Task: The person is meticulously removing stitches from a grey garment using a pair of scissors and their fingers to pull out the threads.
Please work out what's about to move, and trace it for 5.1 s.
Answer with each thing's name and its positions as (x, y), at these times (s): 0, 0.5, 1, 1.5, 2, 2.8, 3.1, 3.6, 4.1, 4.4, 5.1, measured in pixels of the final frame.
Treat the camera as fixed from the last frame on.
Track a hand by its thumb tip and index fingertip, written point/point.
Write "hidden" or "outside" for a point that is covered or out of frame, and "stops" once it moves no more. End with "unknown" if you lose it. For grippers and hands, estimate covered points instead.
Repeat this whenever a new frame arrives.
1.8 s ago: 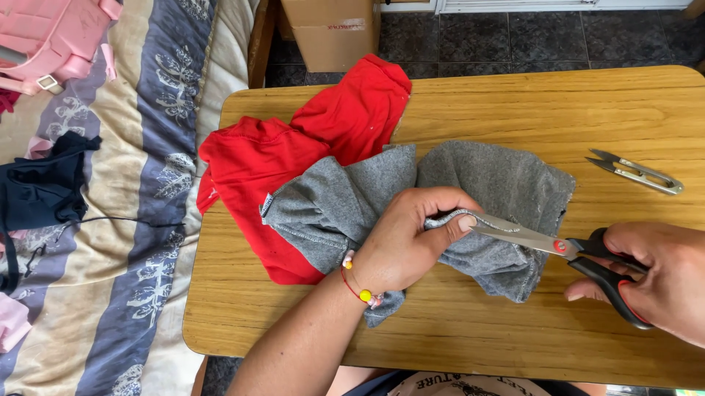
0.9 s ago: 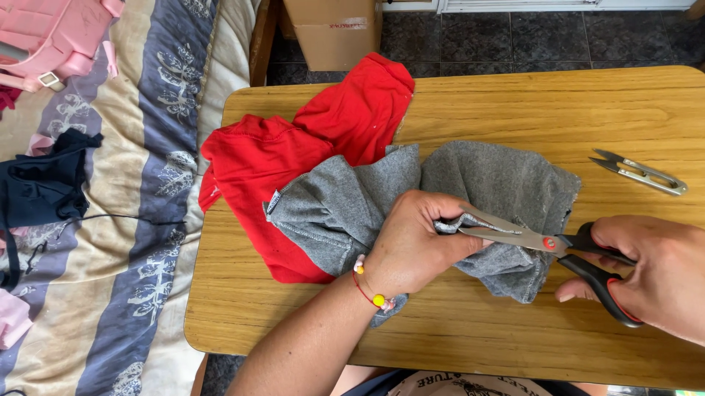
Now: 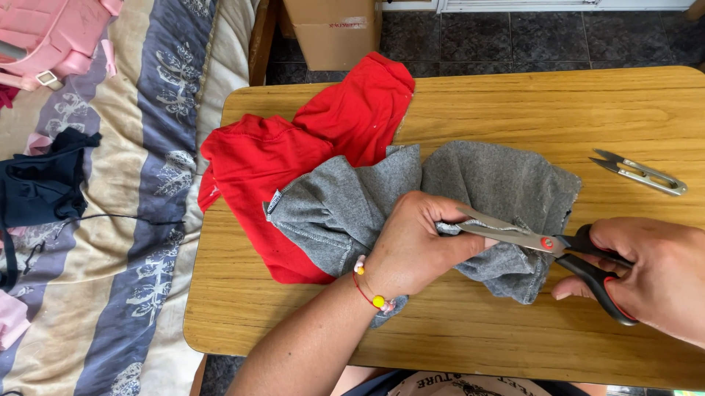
grey garment: (441, 183) (441, 183) (440, 184) (443, 177) (442, 223) (447, 218) (443, 225) (439, 223) (433, 228) (433, 227) (450, 240)
black and red scissors: (555, 245) (549, 242) (556, 245) (562, 246) (577, 247) (580, 245) stops
left hand: (492, 240)/(499, 239) (482, 243)/(497, 229) (492, 240)/(497, 234) (489, 244)/(494, 227) (400, 209)/(420, 195) (418, 217)/(410, 230) (412, 201)/(420, 197) (409, 184)/(414, 192) (414, 196)/(421, 190) (416, 189)/(421, 190) (441, 221)/(466, 206)
right hand: (551, 294)/(600, 272) (548, 297)/(594, 258) (555, 295)/(603, 270) (559, 299)/(606, 275) (572, 297)/(618, 277) (577, 298)/(627, 276) (575, 296)/(619, 278) (580, 298)/(637, 281) (577, 299)/(623, 278) (583, 297)/(628, 277) (579, 294)/(630, 282)

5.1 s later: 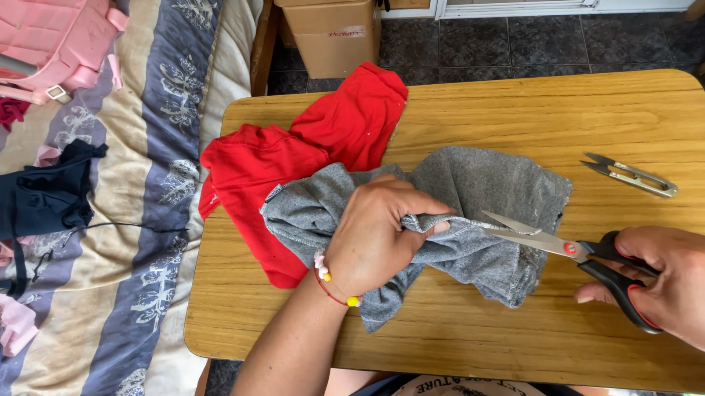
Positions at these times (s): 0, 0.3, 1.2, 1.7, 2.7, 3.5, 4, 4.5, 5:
grey garment: (441, 244) (440, 220) (439, 186) (436, 190) (433, 192) (432, 191) (433, 191) (439, 183) (436, 187)
black and red scissors: (577, 251) (572, 251) (559, 254) (554, 256) (542, 256) (543, 256) (540, 259) (555, 255) (540, 252)
left hand: (432, 226)/(455, 211) (471, 235)/(467, 229) (487, 251)/(480, 238) (478, 244)/(486, 236) (489, 256)/(486, 246) (484, 258)/(479, 244) (484, 259)/(482, 246) (476, 246)/(477, 233) (481, 249)/(474, 241)
right hand: (573, 297)/(622, 283) (570, 290)/(611, 283) (556, 299)/(590, 279) (553, 301)/(584, 278) (544, 310)/(572, 263) (545, 308)/(582, 268) (543, 313)/(574, 272) (550, 300)/(590, 284) (541, 302)/(583, 265)

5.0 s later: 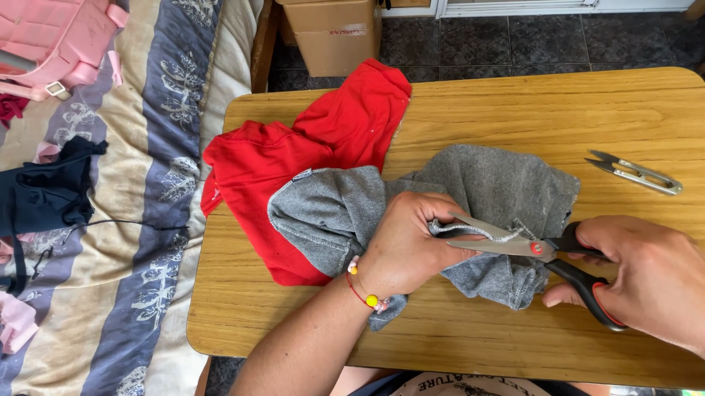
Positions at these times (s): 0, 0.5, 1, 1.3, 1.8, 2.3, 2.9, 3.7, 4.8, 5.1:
left hand: (486, 246)/(480, 238) (491, 255)/(491, 240) (486, 246)/(487, 230) (473, 240)/(478, 224) (485, 238)/(476, 223) (485, 247)/(494, 235) (493, 257)/(493, 238) (480, 247)/(487, 232) (470, 236)/(475, 236) (487, 242)/(490, 229)
right hand: (545, 300)/(587, 262) (540, 305)/(569, 261) (546, 294)/(597, 268) (548, 295)/(594, 266) (547, 290)/(607, 272) (547, 292)/(606, 271) (545, 305)/(583, 262) (546, 297)/(597, 273) (549, 293)/(610, 285) (546, 296)/(598, 281)

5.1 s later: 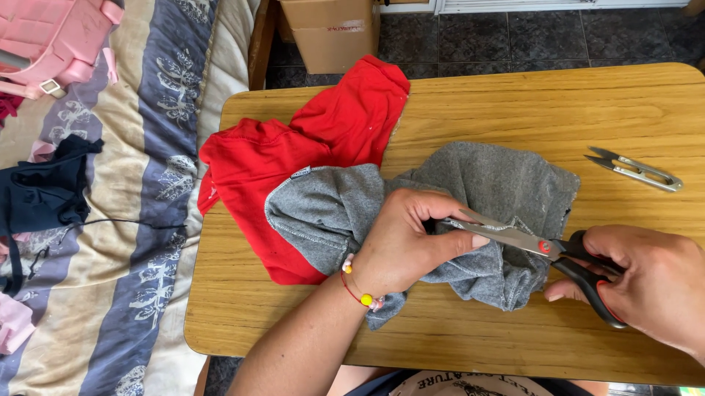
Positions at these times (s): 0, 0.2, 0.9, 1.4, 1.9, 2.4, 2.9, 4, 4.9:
grey garment: (446, 181) (444, 183) (444, 182) (440, 184) (440, 185) (440, 188) (436, 187) (457, 251) (461, 254)
black and red scissors: (551, 249) (545, 249) (548, 248) (539, 245) (544, 246) (540, 245) (536, 243) (574, 183) (587, 198)
left hand: (487, 239)/(490, 226) (481, 243)/(490, 233) (474, 238)/(482, 238) (483, 247)/(498, 230) (478, 244)/(487, 248) (478, 247)/(495, 246) (483, 248)/(494, 244) (472, 223)/(477, 222) (475, 225)/(470, 235)
right hand: (546, 294)/(599, 278) (543, 300)/(577, 265) (545, 293)/(594, 270) (541, 300)/(578, 254) (541, 288)/(589, 261) (538, 293)/(594, 263) (533, 298)/(565, 247) (610, 209)/(616, 188) (522, 217)/(515, 219)

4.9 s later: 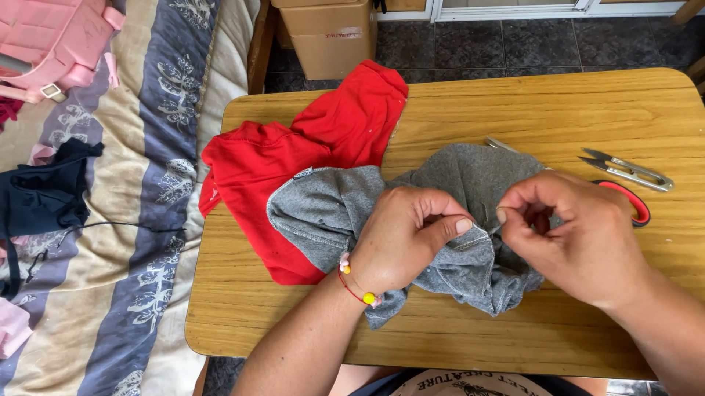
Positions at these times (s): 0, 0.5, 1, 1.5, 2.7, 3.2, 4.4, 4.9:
grey garment: (457, 251) (457, 255) (461, 250) (460, 254) (421, 222) (411, 227) (419, 225) (415, 230)
left hand: (470, 222)/(466, 232) (476, 225)/(468, 236) (470, 220)/(466, 233) (475, 224)/(469, 235) (315, 133)/(330, 142) (389, 155)/(397, 163) (409, 170)/(388, 178) (319, 222)/(306, 217)
right hand: (515, 215)/(508, 217) (486, 218)/(487, 225) (535, 193)/(526, 191) (485, 218)/(483, 222) (633, 198)/(627, 200) (431, 204)/(428, 159) (472, 224)/(487, 235) (548, 275)/(557, 277)

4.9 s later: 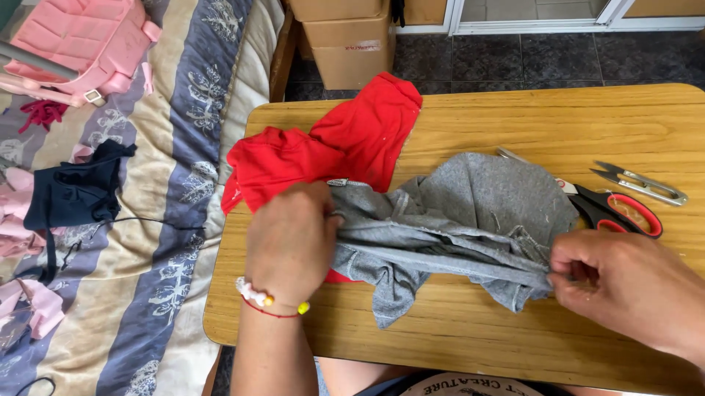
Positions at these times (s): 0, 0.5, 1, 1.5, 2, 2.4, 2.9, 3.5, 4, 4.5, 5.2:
grey garment: (430, 233) (449, 245) (451, 239) (470, 211) (455, 207) (466, 231) (459, 206) (445, 234) (458, 236) (446, 238) (466, 238)
left hand: (338, 222)/(326, 217) (438, 231)/(433, 241) (420, 228)/(422, 234) (482, 242)/(478, 244) (484, 246)/(482, 250) (437, 232)/(438, 247) (491, 255)/(483, 265) (328, 182)/(323, 192) (440, 239)/(429, 246) (335, 206)/(337, 204) (453, 214)/(450, 224)
right hand: (561, 284)/(571, 287) (455, 243)/(482, 244) (525, 264)/(551, 279) (483, 286)/(518, 262) (495, 257)/(522, 276) (519, 255)/(546, 276) (499, 270)/(531, 288) (594, 264)/(618, 294) (455, 284)/(490, 270) (602, 267)/(619, 287) (472, 224)/(497, 233)

